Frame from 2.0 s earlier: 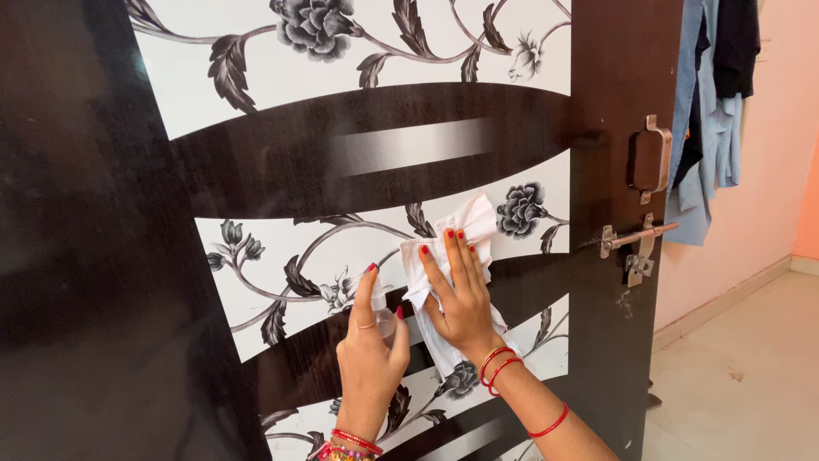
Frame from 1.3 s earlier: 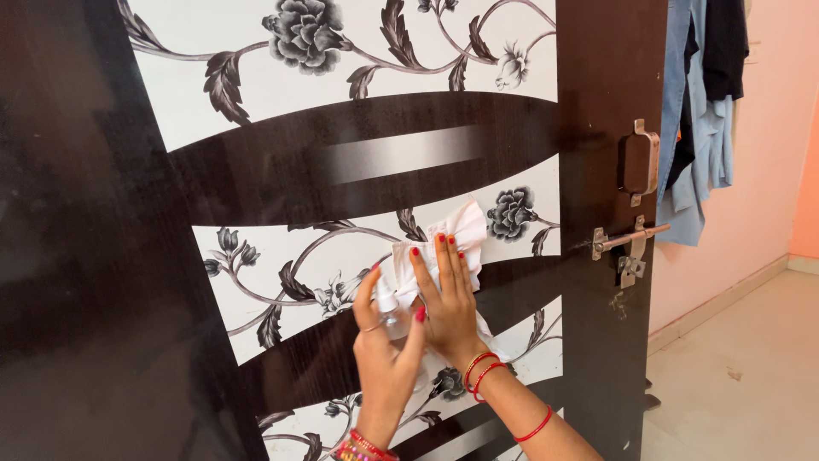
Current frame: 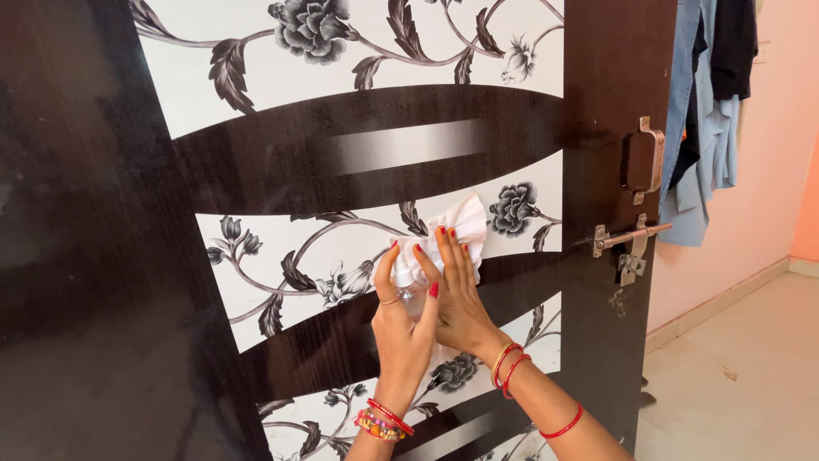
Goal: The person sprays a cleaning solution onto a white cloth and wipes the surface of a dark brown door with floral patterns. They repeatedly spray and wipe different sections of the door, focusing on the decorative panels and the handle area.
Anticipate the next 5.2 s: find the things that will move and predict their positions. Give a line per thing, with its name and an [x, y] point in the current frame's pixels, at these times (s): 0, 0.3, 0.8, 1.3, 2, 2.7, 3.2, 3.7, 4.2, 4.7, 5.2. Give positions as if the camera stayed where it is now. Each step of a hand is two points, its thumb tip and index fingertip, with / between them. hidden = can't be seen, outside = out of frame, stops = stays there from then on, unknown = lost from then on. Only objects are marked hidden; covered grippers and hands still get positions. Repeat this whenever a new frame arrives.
white cloth: [442, 262] [439, 263] [434, 271] [434, 266] [395, 274] [335, 300] [246, 304] [423, 245] [456, 240] [488, 221] [530, 226]
small clear spray bottle: [416, 301] [437, 296] [475, 302] [465, 290] [548, 267] [413, 295] [453, 238] [510, 248] [551, 269] [602, 267] [593, 300]
left hand: [434, 291]/[392, 249] [456, 278]/[412, 237] [467, 279]/[437, 236] [468, 286]/[449, 228] [450, 294]/[441, 249] [381, 306]/[363, 266] [294, 294]/[258, 256] [464, 258]/[466, 210] [487, 258]/[496, 212] [519, 235]/[529, 190] [557, 247]/[568, 205]
right hand: [415, 301]/[421, 247] [419, 300]/[442, 234] [464, 334]/[456, 249] [457, 298]/[466, 234] [528, 264]/[562, 201] [406, 295]/[400, 252] [430, 254]/[436, 204] [497, 237]/[527, 189] [539, 267]/[542, 234] [588, 257]/[624, 221] [567, 294]/[603, 247]

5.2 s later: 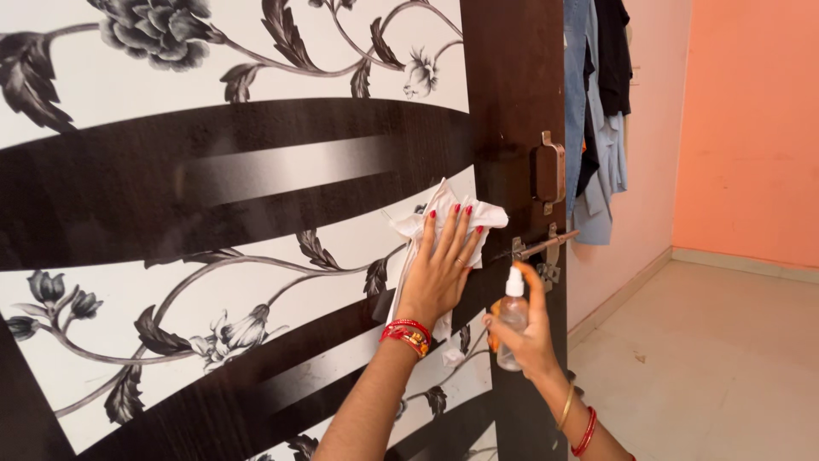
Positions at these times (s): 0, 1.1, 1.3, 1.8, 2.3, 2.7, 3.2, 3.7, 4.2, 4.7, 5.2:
white cloth: [443, 250] [227, 235] [274, 283] [437, 198] [415, 200] [472, 264] [333, 192] [453, 338] [69, 304] [297, 390] outside
small clear spray bottle: [513, 323] [501, 268] [473, 322] [528, 417] [520, 331] [507, 392] [535, 424] [520, 423] [509, 440] [401, 408] outside
left hand: [472, 269]/[478, 225] [290, 240]/[280, 180] [329, 292]/[318, 237] [455, 210]/[463, 171] [441, 211]/[445, 161] [483, 281]/[504, 245] [371, 201]/[375, 140] [465, 354]/[484, 312] [157, 290]/[109, 228] [321, 414]/[345, 353] outside/[202, 424]
right hand: [487, 319]/[516, 266] [480, 255]/[526, 210] [450, 325]/[476, 266] [502, 417]/[535, 362] [499, 327]/[531, 277] [485, 393]/[505, 340] [512, 427]/[535, 372] [503, 428]/[519, 369] [489, 445]/[503, 387] [377, 413]/[393, 353] outside/[328, 426]

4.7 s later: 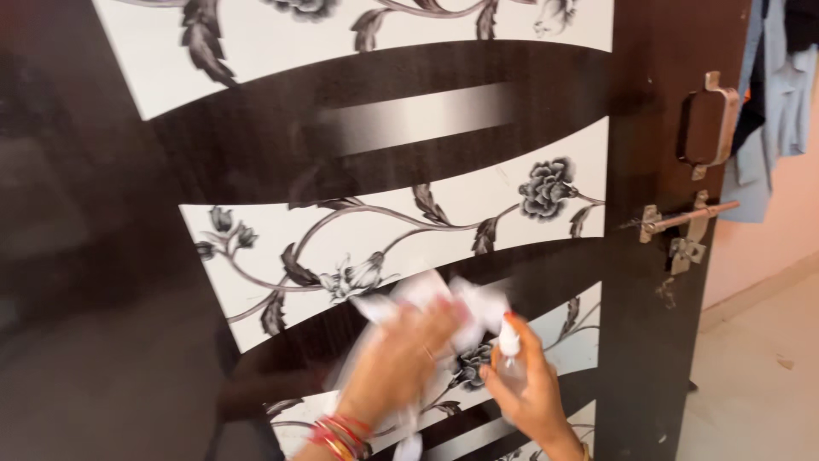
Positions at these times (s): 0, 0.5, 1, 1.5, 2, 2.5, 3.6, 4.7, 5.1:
white cloth: [416, 333] [309, 375] [179, 255] [204, 360] [166, 412] [267, 371] [486, 267] [543, 345] [540, 174]
small clear spray bottle: [511, 369] [442, 423] [400, 387] [404, 422] [433, 428] [477, 446] [539, 439] [618, 351] [638, 271]
left hand: [434, 358]/[462, 308] [346, 392]/[340, 345] [243, 262]/[218, 209] [245, 356]/[238, 308] [209, 389]/[142, 381] [313, 351]/[266, 331] [501, 284]/[522, 235] [548, 366]/[583, 338] [563, 194]/[587, 143]
right hand: [485, 369]/[508, 316] [419, 432]/[438, 370] [376, 395]/[398, 337] [379, 429]/[397, 367] [405, 436]/[434, 370] [446, 451]/[482, 401] [509, 435]/[557, 397] [592, 340]/[638, 297] [616, 266]/[662, 218]

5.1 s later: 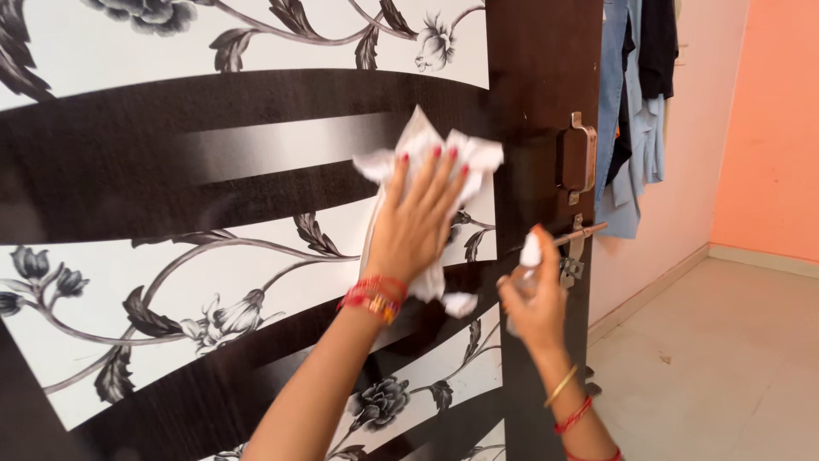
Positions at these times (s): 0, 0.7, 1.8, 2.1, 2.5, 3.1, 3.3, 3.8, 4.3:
white cloth: [425, 195] [489, 228] [520, 218] [542, 232] [521, 239] [474, 323] [509, 286] [526, 327] [542, 311]
small clear spray bottle: [523, 284] [542, 252] [570, 275] [578, 282] [574, 314] [545, 383] [556, 399] [567, 389] [579, 383]
left hand: [449, 214]/[465, 164] [508, 244]/[528, 214] [544, 221]/[548, 205] [566, 235]/[569, 218] [542, 245]/[550, 225] [485, 337]/[506, 305] [517, 301]/[533, 268] [529, 343]/[544, 314] [545, 329]/[559, 302]
right hand: [505, 281]/[538, 232] [527, 255]/[554, 206] [551, 278]/[580, 232] [559, 283]/[587, 239] [555, 312]/[587, 269] [522, 379]/[551, 329] [534, 395]/[563, 344] [546, 385]/[582, 338] [557, 381]/[597, 338]

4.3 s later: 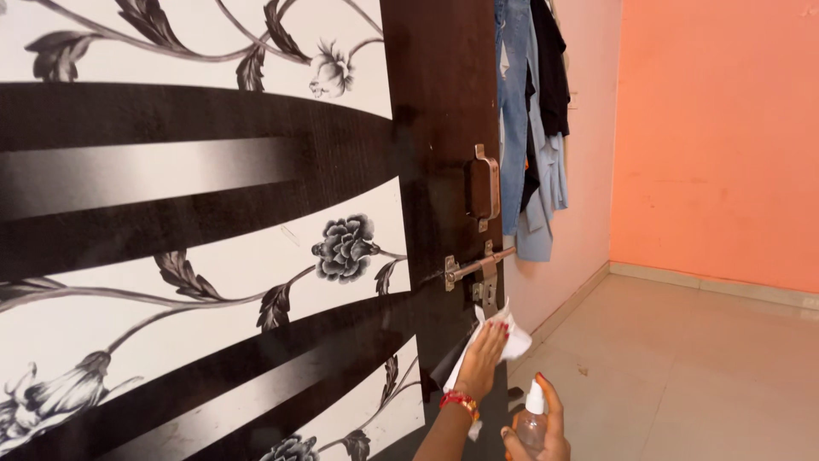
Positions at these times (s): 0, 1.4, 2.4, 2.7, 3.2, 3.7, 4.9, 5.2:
white cloth: [489, 346] [371, 401] outside outside outside outside outside outside
small clear spray bottle: [531, 429] outside outside outside outside outside outside outside
left hand: [493, 366]/[505, 335] [381, 426]/[395, 367] outside/[29, 410] outside outside outside outside outside
right hand: [508, 429]/[545, 375] outside/[470, 437] outside outside/[457, 453] outside outside/[475, 451] outside outside

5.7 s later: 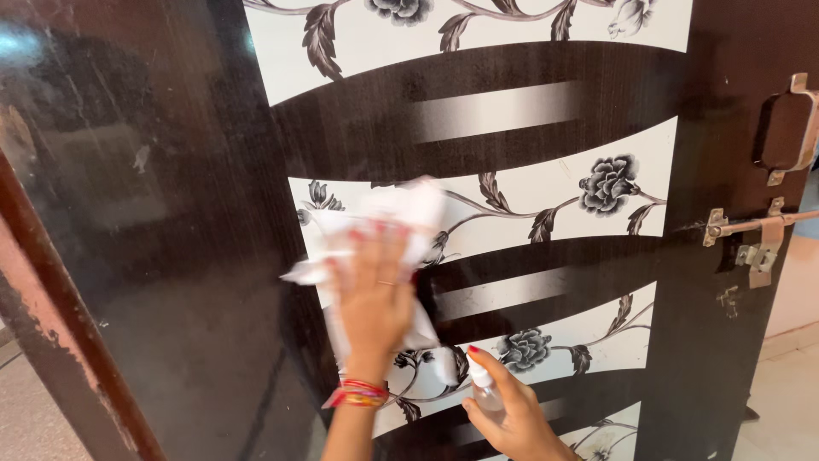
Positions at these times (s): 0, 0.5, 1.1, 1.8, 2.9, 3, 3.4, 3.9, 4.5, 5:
white cloth: [371, 262] [289, 421] [601, 354] [255, 378] [199, 352] [222, 402] [239, 371] [526, 287] [422, 171] [569, 208]
small clear spray bottle: [486, 396] [561, 431] [604, 426] [584, 430] [484, 410] [460, 416] [491, 409] [575, 426] [574, 323] [704, 293]
left hand: [405, 270]/[397, 229] [309, 400]/[263, 394] [607, 373]/[629, 332] [286, 355]/[245, 339] [233, 332]/[184, 309] [247, 383]/[199, 372] [271, 346]/[217, 339] [533, 308]/[557, 268] [462, 185]/[456, 136] [590, 232]/[624, 189]
right hand: [463, 405]/[471, 351] [538, 431]/[546, 382] [582, 422]/[602, 377] [565, 431]/[576, 387] [459, 414]/[478, 367] [437, 423]/[454, 379] [470, 412]/[484, 369] [549, 419]/[571, 382] [556, 322]/[576, 281] [680, 284]/[735, 237]

